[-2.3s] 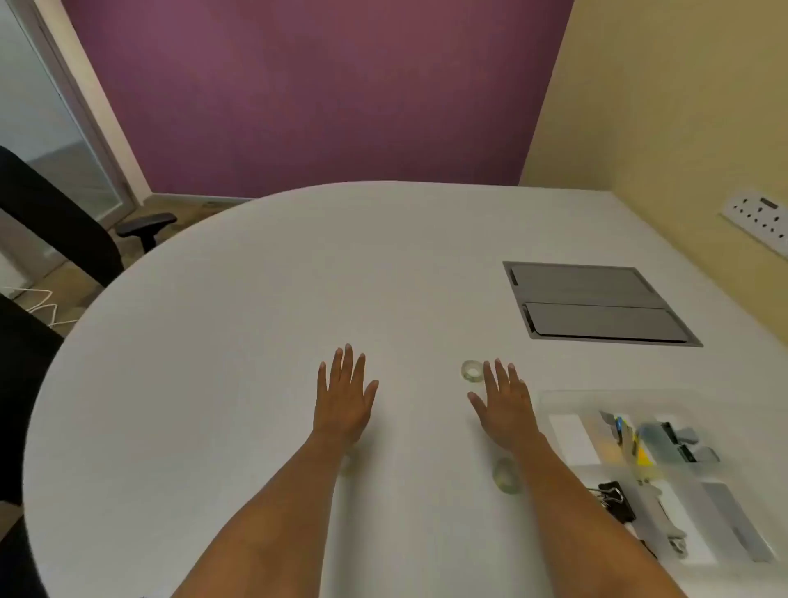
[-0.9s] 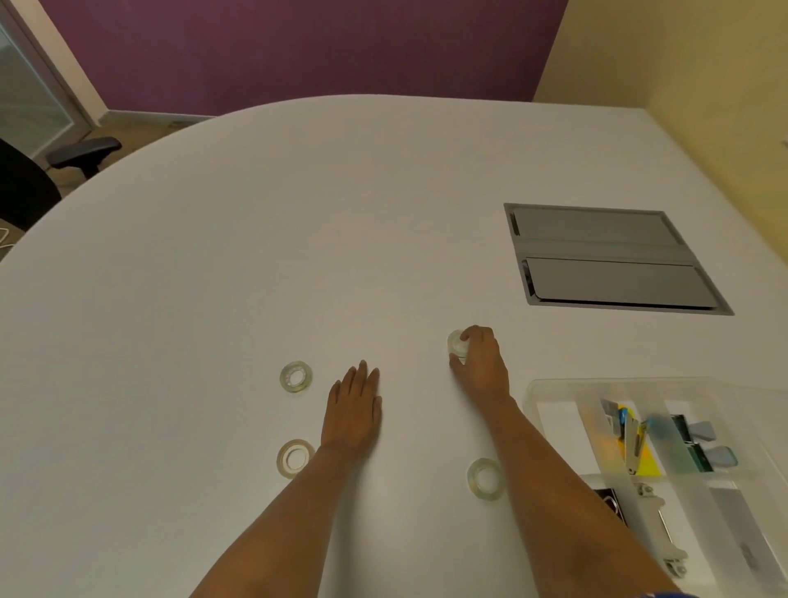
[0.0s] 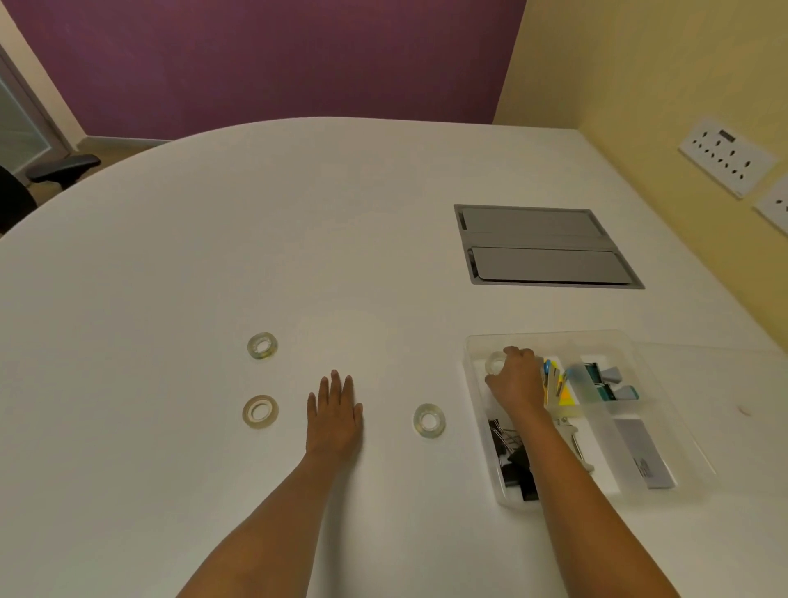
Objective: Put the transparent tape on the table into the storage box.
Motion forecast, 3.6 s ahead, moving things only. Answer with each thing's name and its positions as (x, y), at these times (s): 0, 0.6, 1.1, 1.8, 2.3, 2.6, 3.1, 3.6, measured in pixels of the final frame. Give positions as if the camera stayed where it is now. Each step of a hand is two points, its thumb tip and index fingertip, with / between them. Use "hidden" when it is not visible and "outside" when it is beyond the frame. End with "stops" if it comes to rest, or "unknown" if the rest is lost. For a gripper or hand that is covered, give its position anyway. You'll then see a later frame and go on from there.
clear tape roll: (428, 420) (428, 420) (428, 420) (455, 376) (477, 338) (495, 360) (486, 364) hidden
right hand: (492, 378)/(506, 354) (504, 380)/(493, 358) (488, 367)/(479, 349) (411, 417)/(411, 391) (461, 339)/(477, 317) (485, 368)/(499, 346) (477, 379)/(489, 355) (448, 333)/(451, 320)

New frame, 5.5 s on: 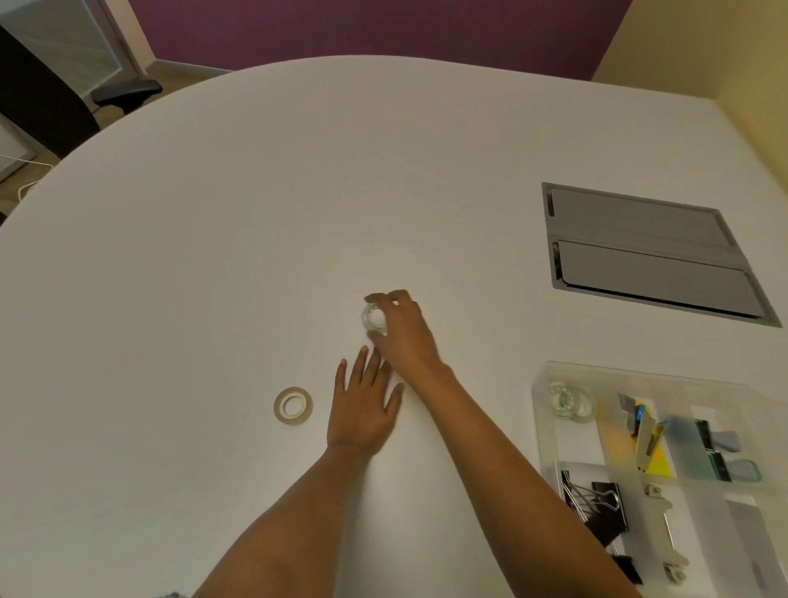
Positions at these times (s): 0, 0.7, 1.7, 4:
clear tape roll: (374, 317) (576, 402) (580, 423) (589, 436)
yellowish clear tape roll: (293, 406) (293, 406) (293, 406) (368, 356)
left hand: (398, 381)/(387, 349) (398, 421)/(383, 372) (395, 434)/(381, 379) (387, 419)/(376, 382)
right hand: (372, 331)/(368, 297) (563, 411)/(572, 375) (576, 428)/(583, 403) (361, 374)/(370, 325)

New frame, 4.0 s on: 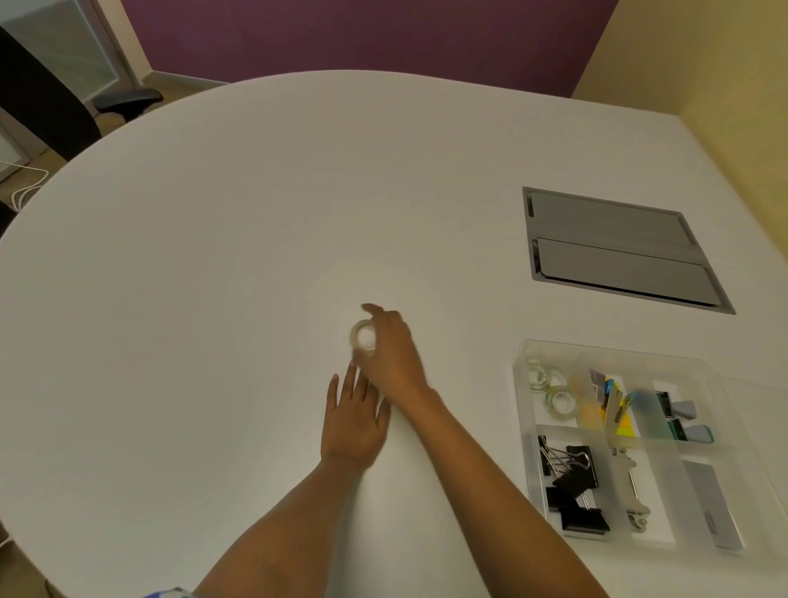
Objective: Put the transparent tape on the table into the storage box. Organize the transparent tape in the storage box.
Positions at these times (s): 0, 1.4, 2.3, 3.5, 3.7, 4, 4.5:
yellowish clear tape roll: (364, 337) (550, 396) hidden hidden hidden hidden hidden
left hand: (382, 392)/(371, 361) (421, 393)/(418, 366) (574, 413)/(565, 376) (549, 408)/(542, 376) (549, 408)/(539, 376) (550, 406)/(541, 377) (546, 400)/(538, 379)
right hand: (358, 348)/(366, 305) (546, 410)/(551, 377) (599, 397)/(584, 373) (578, 388)/(570, 377) (579, 383)/(574, 369) (590, 367)/(584, 350) (582, 387)/(568, 374)

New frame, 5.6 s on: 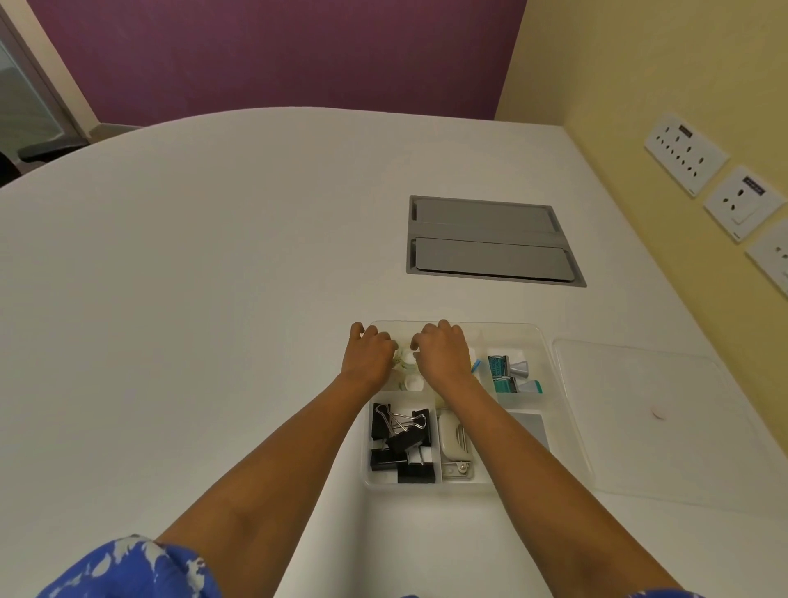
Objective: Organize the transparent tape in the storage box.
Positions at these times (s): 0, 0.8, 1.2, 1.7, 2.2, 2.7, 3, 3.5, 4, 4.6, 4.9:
left hand: (390, 355)/(391, 344) (397, 352)/(396, 337) (395, 353)/(396, 334) (395, 358)/(398, 337) (395, 359)/(397, 345) (388, 365)/(385, 367) (390, 364)/(385, 363) (400, 361)/(393, 343) (397, 363)/(396, 343) (405, 380)/(392, 365) (404, 379)/(391, 364)
right hand: (421, 345)/(416, 340) (406, 349)/(413, 341) (398, 353)/(413, 339) (408, 331)/(424, 339) (422, 317)/(427, 351) (414, 343)/(411, 340) (417, 358)/(408, 341) (406, 352)/(404, 335) (408, 347)/(404, 335) (405, 377)/(407, 363) (405, 375)/(408, 362)

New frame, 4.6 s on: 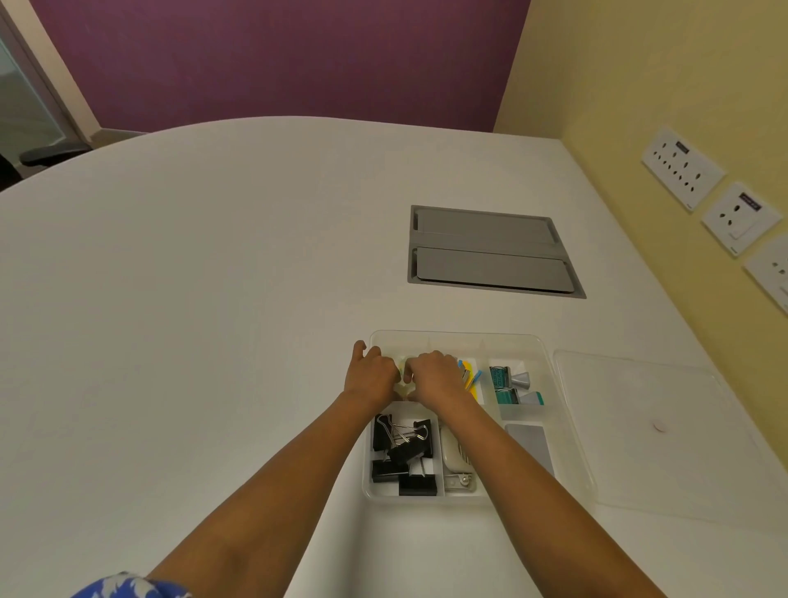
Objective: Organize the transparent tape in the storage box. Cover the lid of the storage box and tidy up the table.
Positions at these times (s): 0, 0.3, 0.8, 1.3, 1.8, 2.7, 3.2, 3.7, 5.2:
clear plastic box lid with red dot: (659, 429) (659, 429) (659, 429) (659, 429) (659, 429) (659, 429) (659, 429) (678, 435) (572, 322)
left hand: (406, 390)/(393, 374) (405, 389)/(392, 374) (399, 387)/(387, 373) (401, 371)/(401, 359) (388, 382)/(390, 368) (588, 383)/(580, 362) (616, 399)/(576, 372) (613, 376)/(574, 374) (453, 293)/(443, 285)
right hand: (406, 387)/(408, 373) (406, 385)/(409, 372) (406, 387)/(410, 367) (409, 370)/(412, 355) (413, 381)/(418, 361) (637, 394)/(640, 373) (722, 423)/(741, 409) (728, 420)/(744, 416) (694, 323)/(673, 319)

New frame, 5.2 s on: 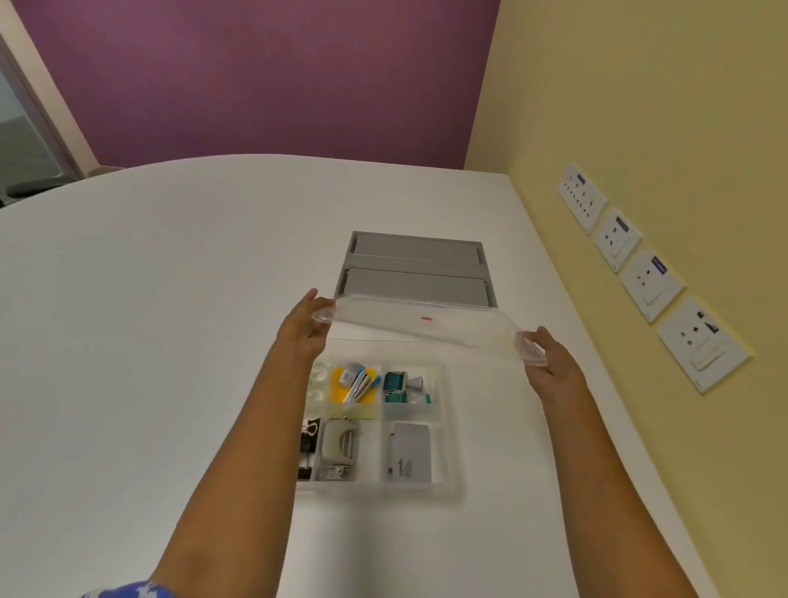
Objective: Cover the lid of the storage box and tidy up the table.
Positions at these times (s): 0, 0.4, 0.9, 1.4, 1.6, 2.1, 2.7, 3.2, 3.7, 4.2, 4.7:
clear plastic box lid with red dot: (427, 323) (373, 346) (363, 397) (357, 406) (359, 407) (360, 412) (360, 412) (359, 412) (360, 414) (360, 416) (358, 408)
left hand: (329, 299)/(329, 294) (285, 306)/(289, 309) (274, 344)/(274, 347) (271, 348)/(266, 348) (279, 339)/(275, 340) (277, 339)/(280, 347) (283, 336)/(282, 353) (283, 337)/(285, 337) (354, 332)/(349, 339) (356, 333)/(347, 339) (309, 358)/(296, 336)
right hand: (537, 325)/(529, 323) (464, 348)/(465, 337) (439, 361)/(452, 352) (439, 357)/(449, 353) (440, 350)/(443, 353) (434, 339)/(434, 359) (434, 339)/(431, 354) (434, 341)/(435, 346) (371, 332)/(379, 347) (368, 334)/(378, 345) (405, 358)/(427, 340)

